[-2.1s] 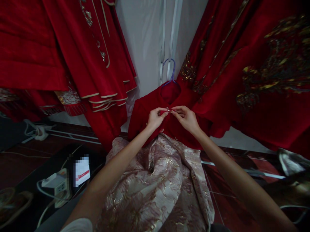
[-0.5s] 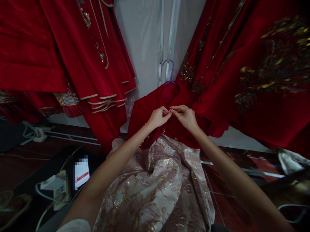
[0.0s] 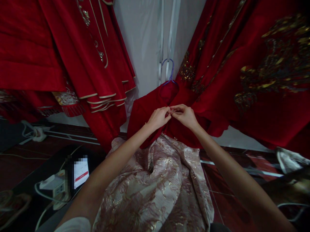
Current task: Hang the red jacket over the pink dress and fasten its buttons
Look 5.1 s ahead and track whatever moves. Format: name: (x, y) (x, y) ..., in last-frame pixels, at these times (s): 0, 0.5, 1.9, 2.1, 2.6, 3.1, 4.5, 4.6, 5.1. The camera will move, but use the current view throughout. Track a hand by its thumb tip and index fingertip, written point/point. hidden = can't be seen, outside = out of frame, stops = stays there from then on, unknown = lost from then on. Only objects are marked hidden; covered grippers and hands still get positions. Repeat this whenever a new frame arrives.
left hand: (170, 115)/(171, 115) (171, 122)/(172, 126) (151, 121)/(148, 120) (151, 119)/(150, 120) (149, 119)/(150, 119) (152, 122)/(151, 119) (149, 125)/(149, 123) (149, 132)/(148, 130) (152, 141)/(152, 138)
right hand: (172, 113)/(170, 108) (167, 134)/(174, 121) (159, 130)/(162, 123) (155, 125)/(157, 123) (154, 123)/(154, 122) (155, 122)/(154, 121) (157, 122)/(157, 121) (163, 129)/(162, 128) (162, 140)/(166, 139)

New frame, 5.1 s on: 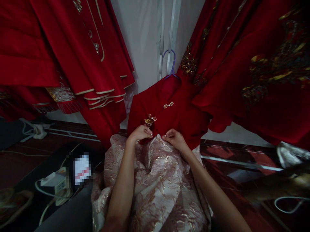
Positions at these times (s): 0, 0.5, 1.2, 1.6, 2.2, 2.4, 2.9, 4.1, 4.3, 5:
red jacket with floral buttons: (168, 113) (168, 114) (168, 113) (168, 113) (167, 113) (167, 113) (167, 114) (171, 115) (172, 116) (167, 96)
left hand: (152, 138)/(153, 135) (154, 137)/(154, 135) (156, 137)/(156, 136) (157, 140)/(155, 135) (158, 137)/(154, 135) (159, 135)/(155, 131) (150, 118)/(151, 118) (173, 108)/(172, 107) (174, 108)/(174, 107) (149, 105)/(149, 106)
right hand: (163, 137)/(166, 135) (156, 134)/(159, 133) (160, 135)/(162, 132) (163, 135)/(167, 129) (159, 138)/(162, 135) (159, 135)/(162, 135) (161, 139)/(164, 137) (183, 145)/(182, 143) (178, 146)/(175, 144) (169, 98)/(182, 95)

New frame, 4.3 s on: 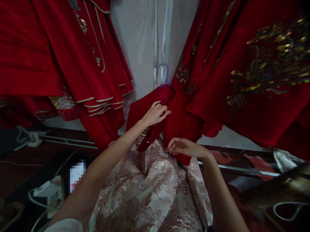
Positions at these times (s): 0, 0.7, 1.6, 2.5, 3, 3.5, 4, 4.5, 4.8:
red jacket with floral buttons: (166, 122) (162, 103) (165, 106) (134, 133) (136, 137) stops
pink brocade dress: (153, 187) (153, 187) (154, 174) (154, 172) (156, 170) (155, 174) (157, 171) stops
left hand: (168, 114)/(168, 114) (146, 111)/(146, 113) (141, 102)/(140, 105) (131, 123)/(129, 123) (156, 119)/(156, 119) (155, 120)/(155, 121) (163, 121)/(164, 122) (130, 109)/(132, 110) (130, 110)/(132, 111)
right hand: (172, 150)/(170, 149) (164, 105)/(176, 102) (195, 93)/(195, 103) (200, 126)/(198, 125) (195, 106)/(194, 106) (217, 105)/(216, 105) (197, 94)/(197, 93) (194, 96)/(194, 96) (193, 96)/(195, 97)

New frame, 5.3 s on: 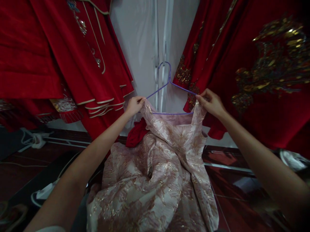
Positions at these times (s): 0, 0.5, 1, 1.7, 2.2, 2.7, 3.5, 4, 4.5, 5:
red jacket with floral buttons: (137, 133) (136, 135) (129, 130) (145, 123) (144, 122) (151, 112) (157, 111) (159, 111) (161, 109) (164, 110)
pink brocade dress: (159, 172) (160, 167) (161, 170) (160, 173) (153, 186) stops
left hand: (144, 99)/(145, 101) (143, 126)/(141, 124) (134, 114)/(132, 114) (155, 90)/(156, 93) (145, 97)/(145, 101) (145, 96)/(146, 101) (148, 100)/(148, 105) (147, 100)/(148, 105) (150, 102)/(150, 104) (149, 103)/(150, 104)
right hand: (196, 97)/(200, 99) (195, 97)/(199, 99) (195, 97)/(200, 99) (189, 95)/(195, 98) (167, 109)/(169, 111) (181, 95)/(182, 91) (211, 99)/(212, 94) (211, 105)/(217, 99) (202, 108)/(202, 102) (175, 112)/(176, 105)

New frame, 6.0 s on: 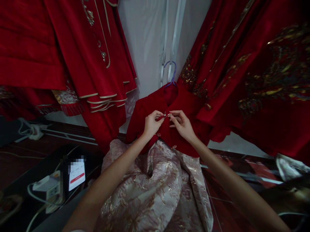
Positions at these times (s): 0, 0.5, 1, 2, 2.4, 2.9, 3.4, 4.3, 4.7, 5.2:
red jacket with floral buttons: (167, 122) (167, 122) (167, 124) (169, 124) (167, 119) (167, 114) (165, 121) stops
left hand: (164, 118)/(164, 116) (166, 118)/(166, 116) (169, 118)/(170, 117) (172, 117)/(171, 117) (162, 115)/(175, 119) (165, 119)/(173, 121) (151, 120)/(154, 121) (150, 125)/(150, 124) (152, 126)/(151, 125) (153, 146)/(151, 140)
right hand: (173, 118)/(171, 113) (174, 117)/(173, 113) (175, 117)/(172, 114) (176, 117)/(173, 110) (168, 137)/(176, 117) (185, 128)/(184, 125) (171, 134)/(168, 122) (155, 125)/(152, 121) (154, 124)/(151, 122) (170, 139)/(167, 136)

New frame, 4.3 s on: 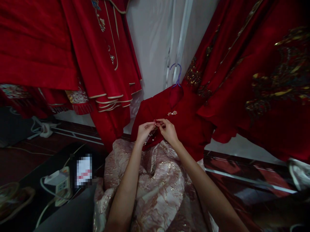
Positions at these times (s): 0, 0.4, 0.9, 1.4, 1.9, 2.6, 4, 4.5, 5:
left hand: (155, 125)/(155, 124) (157, 126)/(156, 125) (158, 145)/(156, 140) (165, 145)/(162, 139) (163, 148)/(163, 145) (166, 146)/(165, 144) (168, 148)/(164, 145) (169, 146)/(166, 142) (158, 125)/(159, 126)
right hand: (160, 125)/(156, 121) (159, 124)/(156, 122) (174, 139)/(171, 137) (173, 142)/(174, 141) (169, 145)/(168, 141) (168, 141)/(166, 139) (171, 145)/(170, 142) (170, 146)/(171, 144) (173, 148)/(172, 147)

